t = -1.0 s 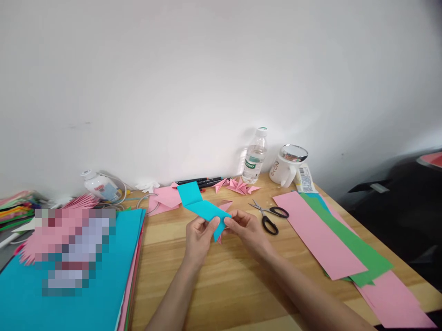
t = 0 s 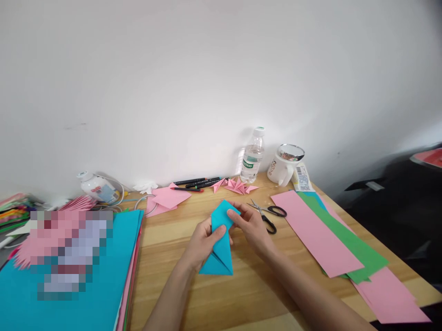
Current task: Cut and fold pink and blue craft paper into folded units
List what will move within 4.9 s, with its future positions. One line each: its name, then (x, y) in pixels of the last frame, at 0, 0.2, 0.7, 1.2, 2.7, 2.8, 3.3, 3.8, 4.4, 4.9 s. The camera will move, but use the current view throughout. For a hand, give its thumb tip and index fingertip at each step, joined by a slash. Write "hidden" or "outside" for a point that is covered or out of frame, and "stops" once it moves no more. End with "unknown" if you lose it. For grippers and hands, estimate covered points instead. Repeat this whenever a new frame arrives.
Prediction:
blue folded paper unit: (221, 239) (220, 240) (216, 247) (215, 245) (213, 250) (213, 250) (215, 248) (216, 247) (216, 238) (215, 240)
left hand: (229, 224)/(229, 226) (225, 220)/(229, 228) (225, 222)/(228, 230) (222, 220)/(227, 230) (220, 221)/(223, 237) (220, 221)/(222, 237) (220, 220)/(222, 236) (221, 220)/(223, 230) (216, 215)/(216, 230) (217, 216)/(216, 230)
right hand: (228, 213)/(224, 205) (226, 218)/(224, 203) (225, 222)/(228, 224) (225, 222)/(221, 216) (222, 226)/(225, 230) (223, 224)/(224, 228) (224, 230)/(225, 234) (226, 234)/(222, 235) (224, 223)/(217, 223) (223, 224)/(218, 226)

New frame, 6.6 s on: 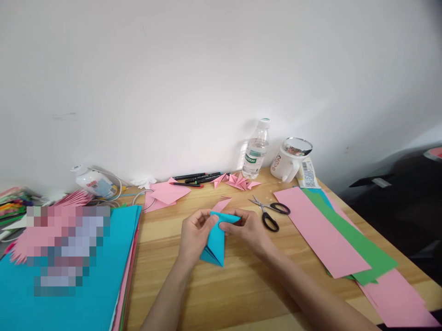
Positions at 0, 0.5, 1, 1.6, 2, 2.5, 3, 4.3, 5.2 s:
right hand: (219, 227)/(219, 222) (217, 233)/(219, 228) (220, 229)/(223, 228) (219, 232)/(222, 227) (223, 224)/(215, 223) (219, 227)/(219, 230) (221, 223)/(225, 228) (220, 220)/(222, 223) (225, 213)/(219, 212)

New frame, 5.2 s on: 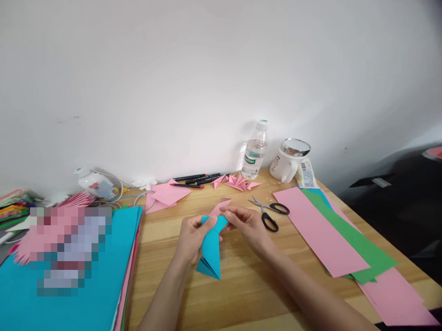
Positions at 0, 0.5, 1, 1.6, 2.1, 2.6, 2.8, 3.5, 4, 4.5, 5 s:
blue folded paper unit: (211, 245) (216, 244) (221, 252) (208, 211) (212, 211) (230, 195) (227, 200) (227, 216) (222, 232) (226, 238) (226, 238)
pink folded paper unit: (218, 211) (218, 211) (218, 211) (218, 211) (218, 211) (218, 211) (215, 217) (189, 203) (196, 203) (222, 210) (222, 211)
left hand: (220, 217)/(218, 231) (219, 217)/(209, 236) (229, 225)/(211, 241) (215, 215)/(211, 207) (211, 210)/(214, 213) (210, 211)/(204, 204) (216, 221)/(215, 213) (194, 208)/(198, 208) (190, 212)/(192, 194) (219, 220)/(221, 206) (216, 219)/(221, 207)
right hand: (225, 214)/(219, 212) (223, 216)/(224, 222) (225, 218)/(230, 226) (221, 225)/(219, 211) (226, 213)/(223, 211) (243, 198)/(240, 199) (238, 200)/(237, 204) (236, 201)/(232, 209) (228, 212)/(225, 214) (230, 208)/(228, 204) (235, 203)/(231, 201)

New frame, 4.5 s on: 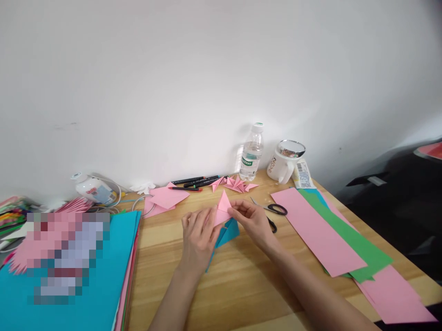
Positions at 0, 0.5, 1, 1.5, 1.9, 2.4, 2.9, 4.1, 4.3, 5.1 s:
blue folded paper unit: (224, 235) (224, 235) (224, 235) (224, 235) (221, 244) (220, 216) (220, 216) (221, 214) (219, 219) (214, 228)
pink folded paper unit: (220, 212) (220, 213) (220, 220) (199, 216) (183, 210) (207, 225) (219, 208) (218, 224) (218, 231) (214, 238)
left hand: (218, 223)/(219, 208) (215, 222)/(219, 209) (219, 222)/(221, 214) (205, 214)/(205, 208) (185, 208)/(182, 203) (209, 217)/(210, 216) (222, 226)/(219, 228) (204, 220)/(215, 218) (209, 220)/(209, 229) (213, 223)/(219, 220)
right hand: (228, 210)/(227, 206) (233, 205)/(229, 203) (231, 209)/(232, 207) (228, 210)/(227, 199) (230, 241)/(228, 230) (229, 214)/(233, 206) (224, 217)/(232, 205) (227, 215)/(231, 213) (226, 219)/(231, 217) (224, 224)/(227, 223)

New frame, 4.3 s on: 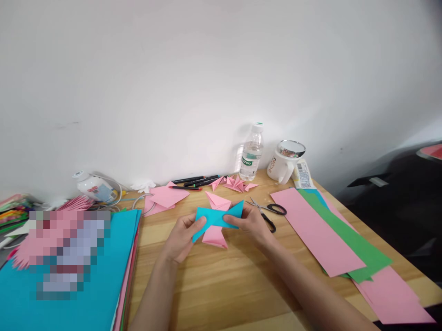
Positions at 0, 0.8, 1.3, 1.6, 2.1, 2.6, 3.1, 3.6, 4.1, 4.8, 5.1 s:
blue folded paper unit: (216, 218) (213, 226) (212, 226) (213, 226) (218, 220) (219, 218) (217, 224) (214, 222) (200, 214) (202, 214) (204, 214)
pink folded paper unit: (215, 229) (215, 236) (213, 236) (213, 237) (217, 229) (217, 228) (215, 234) (212, 233) (200, 226) stops
left hand: (207, 219)/(208, 228) (211, 222)/(218, 219) (212, 225)/(213, 221) (212, 225)/(214, 221) (214, 223)/(215, 215) (216, 224)/(217, 223) (217, 225)/(217, 228) (214, 223)/(212, 224) (204, 217)/(200, 220) stops
right hand: (225, 218)/(229, 217) (222, 223)/(226, 222) (221, 222)/(224, 223) (222, 223)/(226, 225) (223, 217)/(229, 219) (223, 215)/(233, 220) (219, 223)/(223, 222) (228, 209)/(233, 199) (217, 238)/(201, 234) (216, 241)/(199, 239) (214, 238)/(204, 235)

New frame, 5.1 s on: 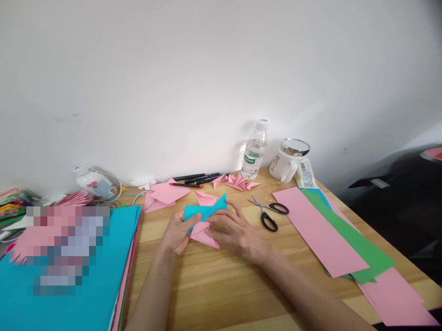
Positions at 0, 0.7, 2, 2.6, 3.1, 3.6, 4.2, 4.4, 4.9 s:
blue folded paper unit: (206, 211) (208, 216) (213, 217) (219, 219) (217, 224) (218, 209) (219, 216) (220, 216) (222, 219)
pink folded paper unit: (203, 225) (204, 228) (210, 227) (216, 224) (220, 221) (227, 211) (225, 213) stops
left hand: (207, 216)/(204, 219) (207, 219)/(202, 221) (214, 221)/(211, 225) (218, 221)/(214, 231) (216, 221)/(215, 223) (213, 210)/(212, 214) (213, 212)/(211, 217) (216, 214)/(214, 218) (214, 212)/(215, 217)
right hand: (216, 236)/(205, 233) (214, 252)/(201, 251) (214, 231)/(215, 229) (216, 224)/(234, 202) (217, 225)/(222, 214) (222, 214)/(226, 209) (220, 217)/(220, 215) (221, 214)/(220, 220) (219, 216)/(219, 219)

